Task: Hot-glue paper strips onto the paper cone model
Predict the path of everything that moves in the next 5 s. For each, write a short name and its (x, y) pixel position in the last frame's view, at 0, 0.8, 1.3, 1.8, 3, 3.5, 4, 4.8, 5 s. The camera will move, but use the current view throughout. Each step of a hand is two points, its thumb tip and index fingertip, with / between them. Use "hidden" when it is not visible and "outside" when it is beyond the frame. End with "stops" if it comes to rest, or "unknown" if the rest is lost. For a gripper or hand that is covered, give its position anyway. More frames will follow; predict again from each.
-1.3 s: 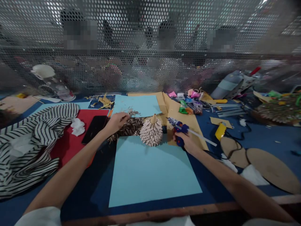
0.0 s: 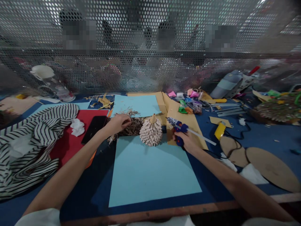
left hand: (130, 122)/(130, 125) (131, 122)/(131, 121) (133, 123)/(133, 121) (133, 122)/(132, 121) (129, 121)/(132, 122) (136, 123)/(135, 124) (137, 124)/(134, 126) (134, 123)/(133, 127) (131, 123)/(132, 127)

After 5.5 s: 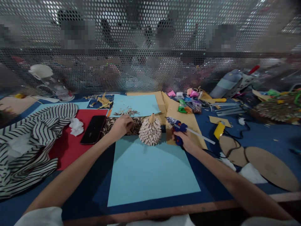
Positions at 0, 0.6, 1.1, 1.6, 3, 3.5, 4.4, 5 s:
blue hot glue gun: (179, 127) (179, 127) (179, 127) (185, 129) (176, 145) (177, 144) (177, 146) (176, 147)
small paper strip: hidden hidden (131, 115) (138, 128) (143, 139) (143, 135) (145, 137) (145, 137)
left hand: (134, 122)/(135, 124) (136, 118)/(135, 122) (132, 116)/(132, 117) (138, 126)/(137, 127) (143, 139)/(141, 141) (142, 136)/(143, 139) (145, 136)/(143, 143) (144, 136)/(143, 142)
right hand: (173, 132)/(172, 132) (173, 132)/(172, 132) (173, 132)/(172, 132) (178, 134)/(177, 134) (167, 149)/(165, 152) (167, 148)/(168, 153) (165, 149)/(171, 157) (165, 150)/(171, 158)

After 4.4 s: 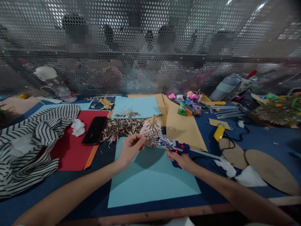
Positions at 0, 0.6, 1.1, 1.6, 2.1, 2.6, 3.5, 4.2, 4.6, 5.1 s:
blue hot glue gun: (177, 148) (177, 148) (177, 148) (177, 148) (177, 148) (182, 148) (177, 132) stops
spiky paper cone model: (152, 131) (152, 131) (152, 131) (152, 131) (152, 131) (152, 131) (152, 131) (153, 132) (154, 131) (155, 137)
small paper strip: (146, 138) (146, 138) (146, 138) (146, 138) (146, 139) (143, 138) (142, 138) (143, 135) (144, 127) (149, 125)
left hand: (146, 137)/(144, 144) (145, 137)/(144, 143) (145, 138)/(144, 143) (145, 138)/(144, 144) (145, 137)/(144, 144) (142, 137)/(141, 142) (141, 138)/(141, 141) (143, 135)/(142, 139) (143, 131)/(143, 131) (147, 130)/(151, 128)
right hand: (166, 151)/(172, 159) (166, 152)/(172, 159) (166, 152)/(171, 159) (166, 152)/(172, 159) (166, 152)/(172, 159) (167, 147)/(170, 152) (181, 138)/(180, 131) (153, 146)/(160, 122) (151, 145)/(159, 120) (150, 152)/(159, 126)

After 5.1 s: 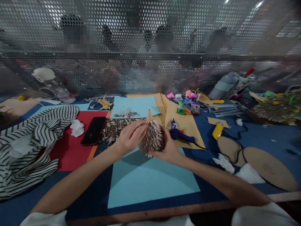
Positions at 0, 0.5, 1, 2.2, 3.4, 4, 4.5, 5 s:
left hand: (145, 130)/(149, 127) (145, 133)/(149, 129) (146, 134)/(152, 131) stops

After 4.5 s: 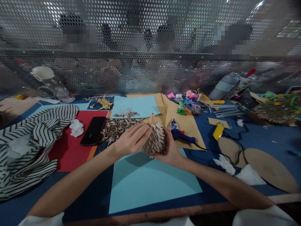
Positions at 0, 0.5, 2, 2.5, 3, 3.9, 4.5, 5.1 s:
spiky paper cone model: (155, 139) (155, 138) (156, 134) (152, 128) (151, 129) (145, 122) (149, 128) (150, 129)
large light blue paper sheet: (152, 173) (152, 173) (152, 173) (152, 173) (152, 173) (150, 166) (151, 164) (151, 164)
left hand: (147, 136)/(155, 132) (147, 136)/(154, 132) (157, 145)/(151, 114) (155, 138)/(148, 117) (155, 139)/(147, 116) (151, 130)/(139, 109) (155, 136)/(144, 115) (156, 140)/(144, 116)
right hand: (151, 154)/(161, 128) (151, 155)/(161, 128) (153, 152)/(163, 125) (153, 146)/(162, 123) (157, 142)/(164, 125) (143, 190)/(139, 162) (181, 139)/(180, 132) (179, 136)/(179, 129)

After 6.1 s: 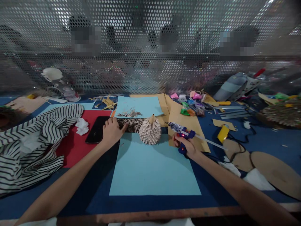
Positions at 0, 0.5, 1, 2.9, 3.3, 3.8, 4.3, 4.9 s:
left hand: (127, 124)/(117, 120) (124, 119)/(123, 118) (124, 116)/(126, 115) unknown

